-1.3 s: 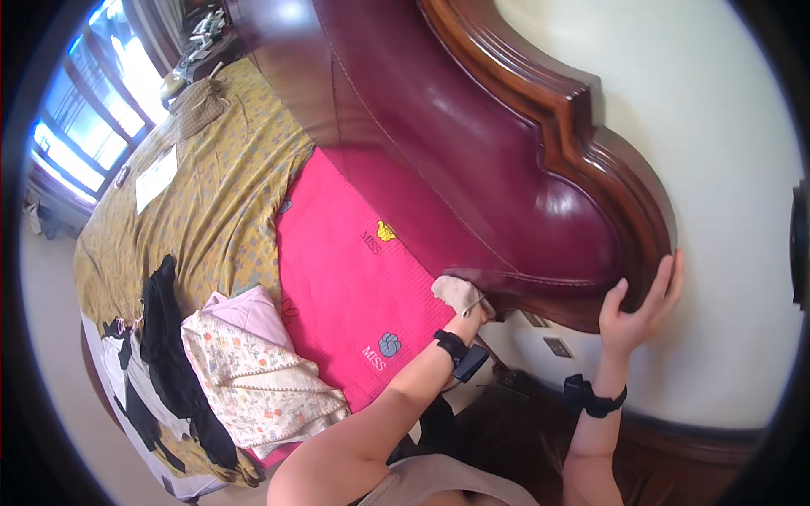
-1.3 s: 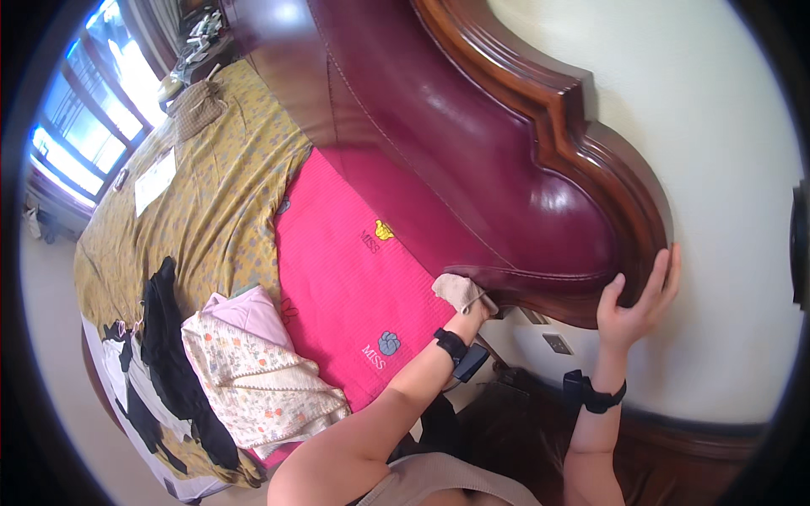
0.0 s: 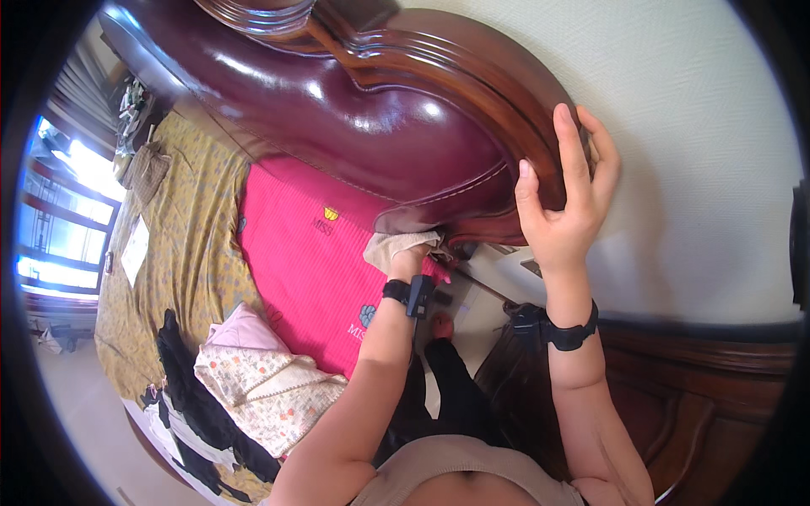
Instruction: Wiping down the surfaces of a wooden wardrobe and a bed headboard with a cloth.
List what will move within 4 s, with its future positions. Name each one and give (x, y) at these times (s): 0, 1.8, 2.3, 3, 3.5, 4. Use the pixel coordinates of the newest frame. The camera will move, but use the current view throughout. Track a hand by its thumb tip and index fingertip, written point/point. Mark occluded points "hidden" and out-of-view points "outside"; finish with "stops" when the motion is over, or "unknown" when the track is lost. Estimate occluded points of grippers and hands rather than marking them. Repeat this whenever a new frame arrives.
beige cloth: (395, 247) (253, 93) (278, 39) (522, 146) (551, 292) (763, 197)
left hand: (423, 237)/(423, 238) (275, 72)/(257, 59) (310, 42)/(293, 16) (545, 177)/(559, 136) (561, 313)/(586, 301) (564, 255)/(589, 256)
right hand: (528, 164)/(554, 112) (558, 181)/(571, 131) (546, 181)/(564, 131) (560, 197)/(590, 144) (577, 286)/(584, 278) unknown

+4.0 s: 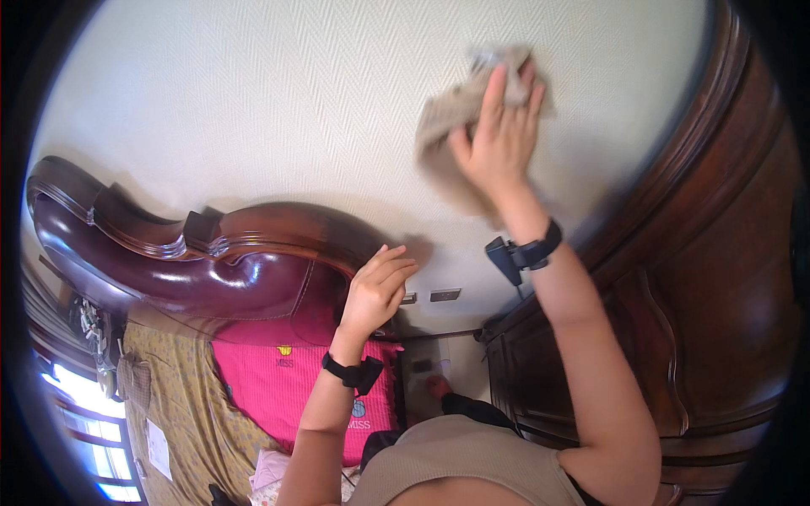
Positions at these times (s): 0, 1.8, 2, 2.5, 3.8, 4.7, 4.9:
beige cloth: (475, 116) (473, 244) (429, 270) (417, 314) (458, 308) (444, 305) (445, 305)
left hand: (398, 280)/(413, 268) (350, 261)/(338, 236) (347, 265)/(336, 239) (353, 299)/(339, 270) (444, 323)/(444, 316) (432, 308)/(430, 308) (432, 309)/(432, 309)
right hand: (453, 118)/(495, 64) (460, 255)/(488, 224) (413, 293)/(409, 267) (426, 314)/(424, 307) (455, 322)/(455, 302) (442, 324)/(444, 305) (445, 323)/(446, 306)

